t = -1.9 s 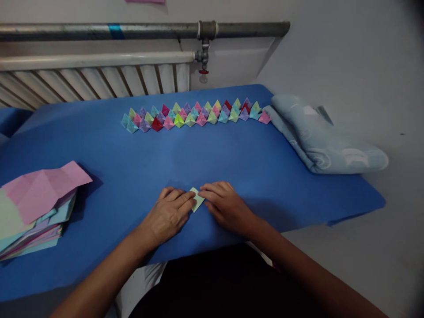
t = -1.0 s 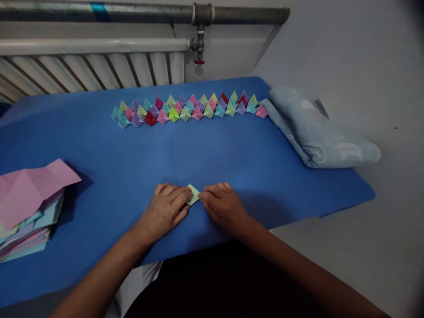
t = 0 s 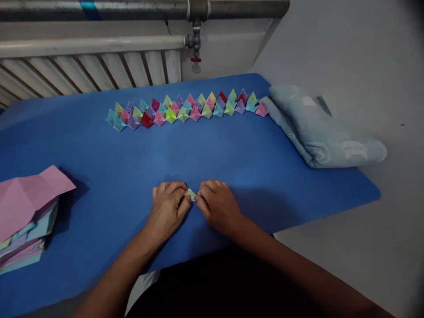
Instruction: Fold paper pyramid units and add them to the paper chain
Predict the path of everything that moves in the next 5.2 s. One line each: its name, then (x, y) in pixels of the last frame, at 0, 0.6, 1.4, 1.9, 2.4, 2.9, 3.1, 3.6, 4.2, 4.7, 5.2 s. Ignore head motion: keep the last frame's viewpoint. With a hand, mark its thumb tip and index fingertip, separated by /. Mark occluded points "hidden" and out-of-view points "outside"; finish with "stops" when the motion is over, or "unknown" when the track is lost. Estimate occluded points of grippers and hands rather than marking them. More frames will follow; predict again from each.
light green folded paper unit: (191, 195) (190, 195) (189, 196) (190, 196) (192, 195) (193, 197) (194, 196) (187, 183) (190, 183) (189, 180) (195, 184)
left hand: (188, 194)/(190, 197) (182, 194)/(182, 197) (183, 195)/(180, 199) (184, 203)/(186, 196) (184, 209)/(193, 199) (191, 199)/(192, 197) (190, 198)/(191, 198) (183, 183)/(186, 184) (189, 183)/(189, 182) (192, 187)/(184, 177) (196, 191)/(192, 190)
right hand: (197, 194)/(199, 199) (196, 195)/(198, 198) (197, 195)/(198, 198) (196, 194)/(199, 198) (203, 195)/(203, 196) (205, 192)/(205, 189) (206, 191)/(206, 189) (196, 188)/(198, 186) (195, 181)/(189, 180) (197, 183)/(193, 180) (195, 179)/(196, 185)

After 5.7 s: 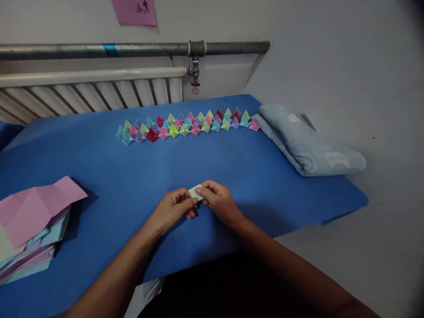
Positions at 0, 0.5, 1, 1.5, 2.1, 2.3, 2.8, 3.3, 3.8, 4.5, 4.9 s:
light green folded paper unit: (196, 193) (197, 198) (190, 200) stops
left hand: (200, 199)/(194, 205) (200, 202)/(195, 207) (183, 198)/(191, 196) (182, 206)/(194, 202) (188, 206)/(193, 202) (189, 205)/(194, 203) (190, 204)/(194, 203) (190, 199)/(190, 200) (189, 196)/(188, 200) (188, 196)/(184, 200) (187, 199)/(181, 200)
right hand: (196, 188)/(198, 194) (196, 190)/(197, 196) (190, 198)/(189, 189) (201, 199)/(195, 199) (197, 205)/(196, 204) (198, 203)/(197, 204) (199, 203)/(198, 205) (200, 198)/(200, 203) (201, 197)/(201, 202) (197, 195)/(201, 200) (197, 195)/(201, 200)

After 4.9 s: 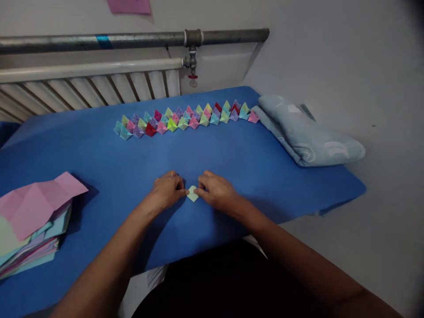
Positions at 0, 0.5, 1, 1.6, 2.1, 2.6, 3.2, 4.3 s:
light green folded paper unit: (192, 193) (193, 195) (193, 195) (192, 198) (185, 210) (202, 176) (202, 182) (199, 195)
left hand: (187, 192)/(181, 193) (191, 190)/(184, 190) (191, 191)/(197, 191) (188, 194)/(197, 193) (181, 204)/(185, 206) (202, 177)/(197, 178) (202, 184)/(201, 183) (196, 200)/(197, 198)
right hand: (197, 188)/(201, 193) (199, 189)/(203, 193) (206, 184)/(209, 183) (208, 181)/(209, 183) (207, 182)/(208, 184) (205, 180)/(206, 185) (204, 184)/(206, 190) (204, 197)/(202, 198)

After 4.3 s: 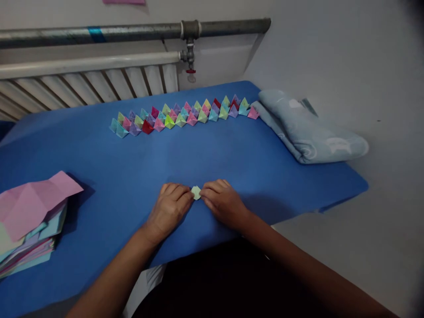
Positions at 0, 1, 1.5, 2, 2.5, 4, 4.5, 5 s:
left hand: (193, 198)/(195, 196) (192, 191)/(192, 196) (192, 190)/(191, 195) (193, 189)/(189, 194) (193, 190)/(187, 194) (189, 202)/(193, 194) (184, 206)/(191, 194) (185, 205)/(191, 194)

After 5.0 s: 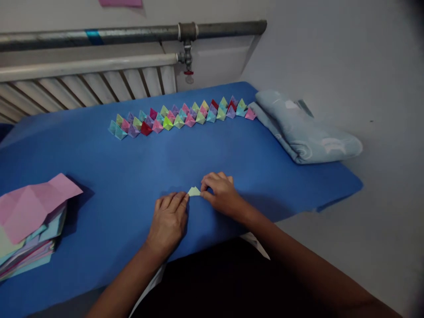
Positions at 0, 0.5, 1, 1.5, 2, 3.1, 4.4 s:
light green folded paper unit: (194, 192) (193, 182) (180, 154) (179, 154) (180, 155) (174, 150) (180, 161)
left hand: (184, 206)/(189, 195) (189, 183)/(190, 184) (177, 158)/(177, 158) (177, 156)/(178, 154) (177, 153)/(180, 155) (173, 153)/(172, 148) (177, 157)/(181, 158)
right hand: (204, 191)/(203, 194) (206, 186)/(201, 178) (186, 142)/(183, 141) (184, 151)/(182, 152) (184, 152)/(181, 154) (184, 150)/(179, 153) (183, 155)/(180, 159)

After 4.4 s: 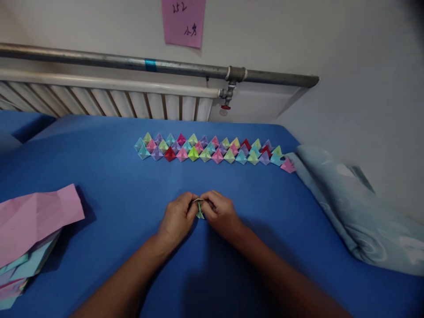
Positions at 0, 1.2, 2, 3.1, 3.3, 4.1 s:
light green folded paper unit: (199, 208) (194, 196) (196, 209) (198, 210) stops
left hand: (197, 201)/(201, 203) (195, 194)/(191, 190) (195, 204)/(201, 201) (194, 201)/(199, 201) (194, 202)/(197, 204) (197, 202)/(198, 207)

